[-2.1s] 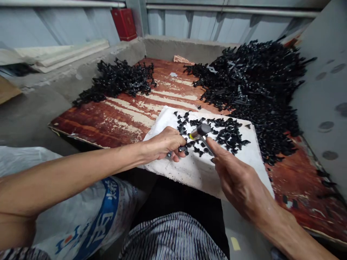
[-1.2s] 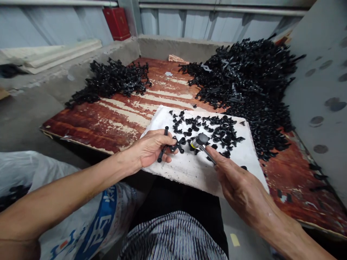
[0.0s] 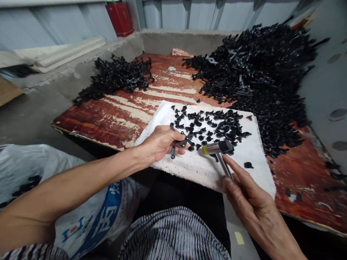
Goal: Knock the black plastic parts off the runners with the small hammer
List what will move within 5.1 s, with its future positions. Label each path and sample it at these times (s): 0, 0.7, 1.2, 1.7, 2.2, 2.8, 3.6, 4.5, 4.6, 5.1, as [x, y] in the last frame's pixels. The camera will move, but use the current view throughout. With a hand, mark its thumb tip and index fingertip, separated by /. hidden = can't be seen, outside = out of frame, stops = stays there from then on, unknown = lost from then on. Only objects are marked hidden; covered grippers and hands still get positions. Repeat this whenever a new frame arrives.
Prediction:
small hammer with yellow and black tips: [219, 149] [219, 144] [211, 139] [217, 135] [201, 139] [213, 136] [203, 134] [223, 133] stops
black plastic runner with thin arms: [179, 143] [180, 143] [181, 142] [180, 143] [180, 143] [181, 141] [179, 156] [183, 150] stops
left hand: [185, 137]/[182, 134] [186, 139]/[182, 136] [185, 138]/[180, 138] [184, 139]/[180, 138] [185, 139]/[181, 140] [185, 138]/[182, 138] [188, 147]/[186, 152] [193, 144]/[186, 152] stops
right hand: [227, 180]/[221, 154] [231, 177]/[223, 149] [226, 169]/[216, 145] [228, 174]/[221, 140] [229, 172]/[217, 139] [232, 173]/[220, 144] [226, 159]/[210, 138] [234, 163]/[227, 137] stops

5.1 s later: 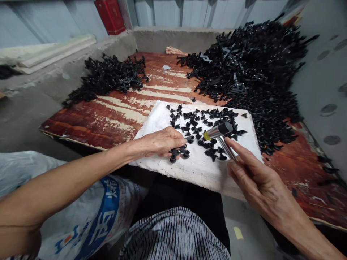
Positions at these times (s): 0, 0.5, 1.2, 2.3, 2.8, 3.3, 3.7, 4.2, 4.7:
small hammer with yellow and black tips: [218, 132] [218, 132] [217, 132] [199, 130] [212, 116] [205, 122] [200, 126] [227, 126] [229, 133]
black plastic runner with thin arms: [179, 152] [180, 151] [180, 151] [178, 151] [176, 150] [176, 149] [184, 166] [191, 156] [188, 165]
left hand: [189, 144]/[182, 154] [190, 142]/[182, 151] [188, 142]/[181, 153] [184, 144]/[178, 151] [185, 144]/[177, 151] [185, 144]/[176, 151] [196, 158]/[182, 161] [189, 120]/[184, 132] [196, 152]/[186, 160]
right hand: [231, 163]/[223, 136] [231, 163]/[222, 138] [230, 164]/[220, 139] [224, 162]/[209, 132] [231, 157]/[220, 122] unknown

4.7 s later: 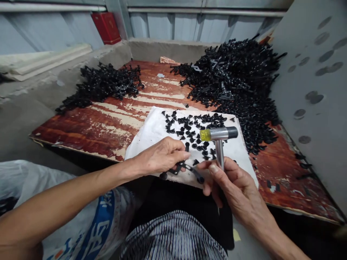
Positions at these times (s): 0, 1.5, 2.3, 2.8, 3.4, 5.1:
small hammer with yellow and black tips: [219, 136] [239, 142] [235, 143] [226, 144] [202, 148] hidden
left hand: [191, 154]/[182, 162] [189, 162]/[185, 171] [194, 165]/[186, 172] [192, 166]/[177, 171] [186, 164]/[174, 169] [208, 93]/[207, 90]
right hand: [205, 162]/[201, 170] [224, 165]/[218, 172] [221, 165]/[219, 172] [220, 169]/[212, 168] [227, 183]/[212, 154] unknown

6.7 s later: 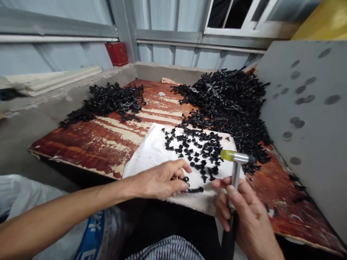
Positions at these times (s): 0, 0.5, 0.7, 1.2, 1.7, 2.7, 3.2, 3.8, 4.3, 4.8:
small hammer with yellow and black tips: [238, 160] [236, 162] [228, 163] [220, 161] [233, 170] [226, 168] [216, 151] [216, 148] [205, 147] [223, 148]
black plastic runner with thin arms: [189, 187] [193, 179] [190, 179] [173, 170] [183, 178] [182, 175] [182, 173] [181, 174] [189, 186] [198, 187]
left hand: [189, 186]/[193, 176] [198, 182]/[187, 187] [194, 179]/[185, 192] [181, 161]/[176, 167] [192, 167]/[188, 173] [191, 165]/[186, 174] [193, 168]/[187, 173] [191, 168]/[185, 172] [199, 181]/[190, 187] [200, 177]/[191, 179]
right hand: [228, 182]/[225, 183] [209, 182]/[212, 188] [204, 184]/[206, 191] [204, 184]/[202, 187] [219, 192]/[217, 194] [223, 194]/[215, 189] [230, 186]/[222, 156] [225, 188]/[217, 159] [209, 172]/[210, 176] [209, 175]/[217, 181]

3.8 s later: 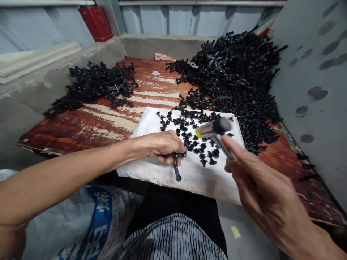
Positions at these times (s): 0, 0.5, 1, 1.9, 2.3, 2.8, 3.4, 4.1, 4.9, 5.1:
small hammer with yellow and black tips: [214, 129] [200, 129] [221, 129] [250, 139] [250, 139] [243, 139] stops
black plastic runner with thin arms: [176, 160] [183, 173] [192, 173] [182, 148] stops
left hand: [186, 153]/[180, 158] [194, 167]/[185, 174] [194, 163]/[185, 165] [188, 148]/[184, 146] [188, 148]/[185, 147] [189, 148]/[185, 147] [188, 148]/[187, 146] stops
right hand: [223, 171]/[214, 141] [205, 157]/[206, 161] [205, 160]/[214, 166] [233, 164]/[235, 168] [232, 165]/[234, 169] [231, 164]/[231, 169] stops

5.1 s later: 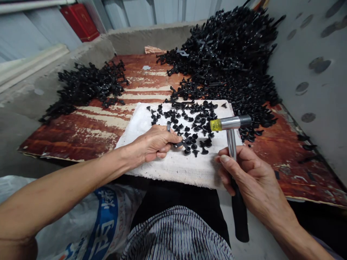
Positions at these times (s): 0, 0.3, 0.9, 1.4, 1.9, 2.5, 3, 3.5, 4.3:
small hammer with yellow and black tips: [230, 126] [230, 126] [229, 126] [229, 126] [227, 127] [203, 125] [214, 116] [209, 124] [195, 134]
right hand: [220, 153]/[220, 158] [220, 153]/[220, 158] [220, 154]/[220, 159] [220, 154]/[220, 160] [220, 154]/[216, 157] [228, 161]/[208, 131] [233, 160]/[220, 122] [230, 164]/[213, 131] [225, 166]/[204, 135]

